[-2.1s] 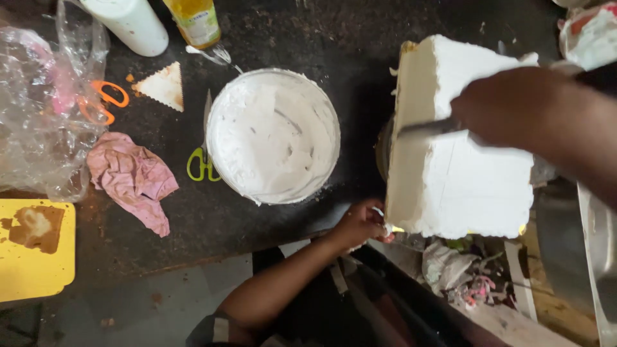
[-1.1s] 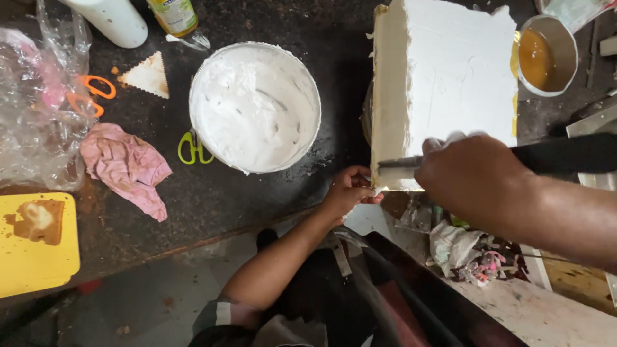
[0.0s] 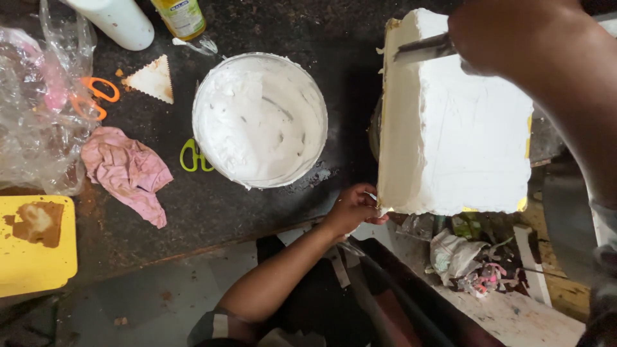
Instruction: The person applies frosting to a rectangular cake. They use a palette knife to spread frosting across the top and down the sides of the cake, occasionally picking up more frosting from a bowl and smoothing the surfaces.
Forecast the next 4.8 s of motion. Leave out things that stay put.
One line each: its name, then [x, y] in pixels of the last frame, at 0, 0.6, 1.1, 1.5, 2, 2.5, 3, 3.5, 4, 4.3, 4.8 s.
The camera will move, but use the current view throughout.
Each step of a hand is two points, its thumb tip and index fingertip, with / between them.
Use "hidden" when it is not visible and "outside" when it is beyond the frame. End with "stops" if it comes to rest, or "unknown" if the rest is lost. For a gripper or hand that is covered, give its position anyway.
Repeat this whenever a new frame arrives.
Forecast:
palette knife with black handle: [472, 39] [497, 154] [499, 169] [516, 144] [503, 184] [541, 163] [525, 170] [534, 191] [521, 196] [509, 124] [478, 64]
white frosted rectangular cake on gold board: [455, 116] [453, 118] [459, 118] [463, 121] [461, 117] [465, 139] [462, 145] [461, 136] [463, 139] [460, 140] [445, 133]
left hand: [381, 209]/[383, 196] [377, 207]/[378, 193] [377, 204]/[376, 190] [368, 204]/[369, 182] [357, 179]/[359, 166] [361, 173]/[371, 168] [374, 182]/[380, 160] [389, 205]/[382, 174] [380, 200]/[376, 166] [380, 197]/[376, 165] [375, 191]/[373, 162]
right hand: [492, 58]/[498, 64] [460, 169]/[412, 152] [468, 198]/[463, 193] [480, 169]/[484, 159] [466, 216]/[459, 208] [499, 187]/[489, 169] [478, 186]/[422, 167] [517, 202]/[500, 184] [486, 202]/[465, 184] [456, 147]/[443, 140] [454, 85]/[459, 90]

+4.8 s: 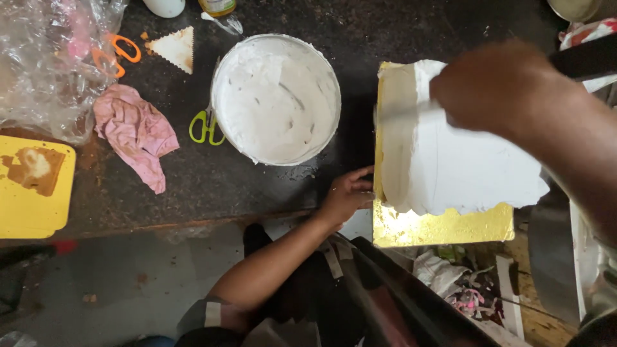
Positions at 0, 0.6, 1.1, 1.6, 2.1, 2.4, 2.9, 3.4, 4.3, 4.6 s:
palette knife with black handle: [496, 82] [507, 151] [364, 184] [294, 214] [426, 213] [514, 247] [495, 195] [515, 67] [502, 140] [500, 182]
white frosted rectangular cake on gold board: [453, 147] [467, 157] [466, 166] [466, 166] [466, 166] [460, 150] [461, 145] [462, 143] [455, 146] [459, 148]
round metal bowl of white frosting: [276, 99] [276, 99] [278, 122] [273, 137] [254, 81] stops
left hand: [376, 194]/[378, 166] [376, 203]/[376, 170] [215, 110]/[219, 88] [225, 117]/[207, 133] [326, 174]/[316, 133] [355, 200]/[359, 173] [371, 199]/[374, 175] [374, 202]/[376, 178] [367, 200]/[369, 176] [364, 199]/[367, 175]
right hand: [470, 99]/[474, 105] [462, 172]/[459, 160] [347, 189]/[349, 177] [285, 199]/[280, 205] [420, 235]/[426, 219] [500, 259]/[501, 238] [443, 199]/[444, 195] [456, 89]/[460, 92] [455, 146]/[453, 147] [451, 181]/[451, 174]

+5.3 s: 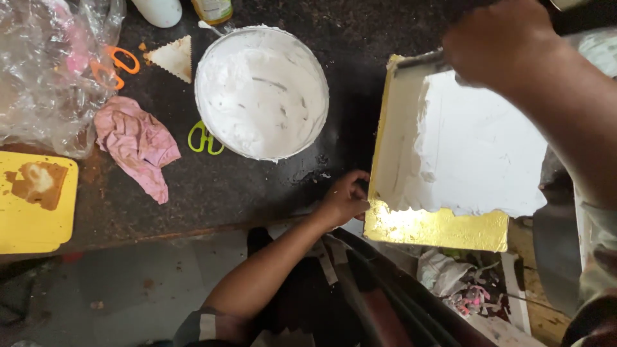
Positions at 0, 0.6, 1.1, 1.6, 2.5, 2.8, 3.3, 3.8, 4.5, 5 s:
palette knife with black handle: [487, 46] [500, 73] [507, 150] [529, 147] [260, 187] [265, 228] [462, 242] [493, 157] [520, 199] [528, 230]
white frosted rectangular cake on gold board: [455, 149] [457, 145] [459, 147] [450, 152] [450, 152] [450, 152] [465, 172] [445, 167] [447, 165] [456, 160]
round metal bowl of white frosting: [261, 93] [261, 93] [261, 93] [261, 93] [237, 142] [231, 106] [262, 103] stops
left hand: [369, 206]/[370, 180] [371, 203]/[371, 177] [375, 205]/[375, 180] [342, 191]/[332, 173] [187, 121]/[158, 137] [173, 88]/[170, 93] [342, 198]/[326, 175] [362, 209]/[364, 197] [375, 206]/[377, 195] [377, 208]/[378, 202]
right hand: [471, 72]/[479, 68] [471, 94]/[475, 93] [470, 168]/[470, 160] [474, 147]/[497, 144] [240, 181]/[238, 178] [268, 220]/[258, 221] [448, 248]/[445, 232] [451, 189]/[454, 185] [481, 220]/[473, 214] [482, 242]/[475, 236]

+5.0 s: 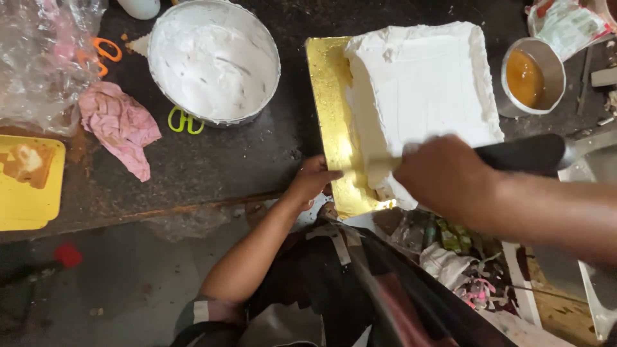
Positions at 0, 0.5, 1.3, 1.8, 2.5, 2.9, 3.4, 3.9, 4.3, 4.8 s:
palette knife with black handle: [468, 159] [440, 57] [442, 68] [467, 127] [465, 136] [325, 191] [266, 223] [265, 237] [351, 223] [516, 271]
white frosted rectangular cake on gold board: [413, 116] [403, 112] [403, 113] [405, 101] [426, 120] [426, 120] [426, 120] [426, 120] [426, 120] [435, 130]
round metal bowl of white frosting: [214, 63] [214, 63] [214, 63] [214, 63] [214, 63] [229, 107] [210, 205] [235, 190] [213, 93] [228, 71]
left hand: [342, 173]/[344, 167] [342, 176]/[344, 171] [342, 173]/[342, 165] [343, 178]/[345, 167] [187, 109]/[148, 106] [169, 114]/[173, 81] [127, 225]/[117, 246] [164, 196]/[143, 233] [149, 91]/[148, 105] [330, 194]/[329, 187]
right hand: [427, 177]/[422, 174] [403, 84]/[400, 81] [399, 104]/[400, 107] [420, 150]/[400, 142] [446, 134]/[456, 134] [329, 210]/[322, 186] [262, 231]/[252, 220] [255, 228]/[240, 227] [352, 236]/[346, 228] [507, 289]/[513, 258]

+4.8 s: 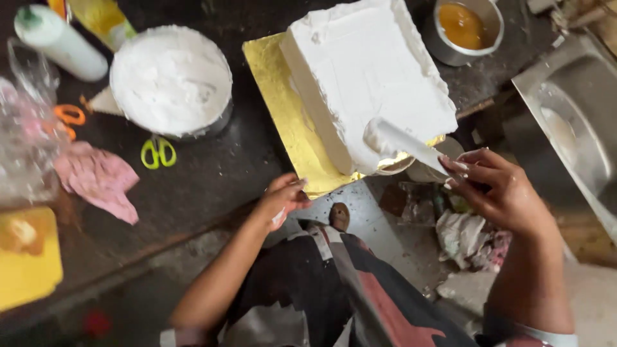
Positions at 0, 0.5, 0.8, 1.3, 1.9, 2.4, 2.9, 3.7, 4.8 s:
palette knife with black handle: [453, 170] [378, 141] [399, 90] [309, 83] [349, 80] [356, 88] [370, 105] [310, 44] [332, 78]
white frosted rectangular cake on gold board: [357, 92] [330, 96] [330, 105] [328, 89] [330, 83] [329, 84] [330, 82] [322, 89] [329, 83]
left hand: [300, 182]/[300, 177] [259, 174]/[263, 169] [266, 166]/[277, 158] [257, 146]/[283, 135] [278, 139]/[298, 134] [280, 141]/[301, 135] [270, 136]/[291, 126] [283, 146]/[301, 148] [273, 142]/[286, 144]
right hand: [454, 188]/[445, 160] [380, 156]/[362, 145] [392, 100]/[387, 90] [310, 129]/[306, 128] [342, 124]/[337, 122] [363, 141]/[357, 143] [366, 136]/[352, 135] [301, 73]/[306, 67] [325, 116]/[323, 114]

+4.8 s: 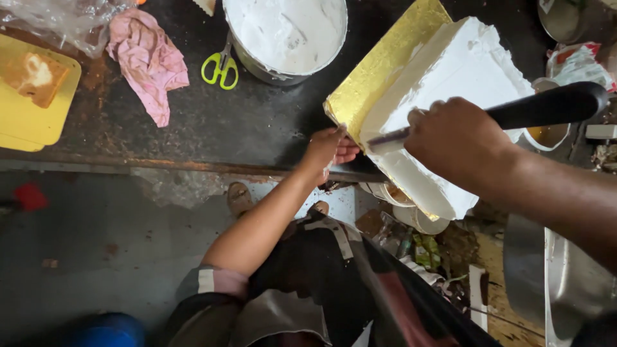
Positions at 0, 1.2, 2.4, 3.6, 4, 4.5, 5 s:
palette knife with black handle: [482, 120] [496, 173] [487, 144] [485, 62] [480, 70] [495, 120] [511, 139]
white frosted rectangular cake on gold board: [439, 111] [438, 108] [451, 106] [438, 97] [435, 94] [449, 103] [451, 101]
left hand: [343, 127]/[351, 137] [345, 121]/[359, 127] [344, 134]/[362, 146] [346, 136]/[364, 153] [343, 135]/[363, 148] [362, 161]/[368, 152] [358, 165]/[363, 149]
right hand: [443, 150]/[439, 146] [453, 191]/[449, 188] [443, 172]/[436, 166] [441, 86]/[440, 91] [439, 94]/[436, 97] [454, 146]/[447, 138] [458, 151]/[453, 141]

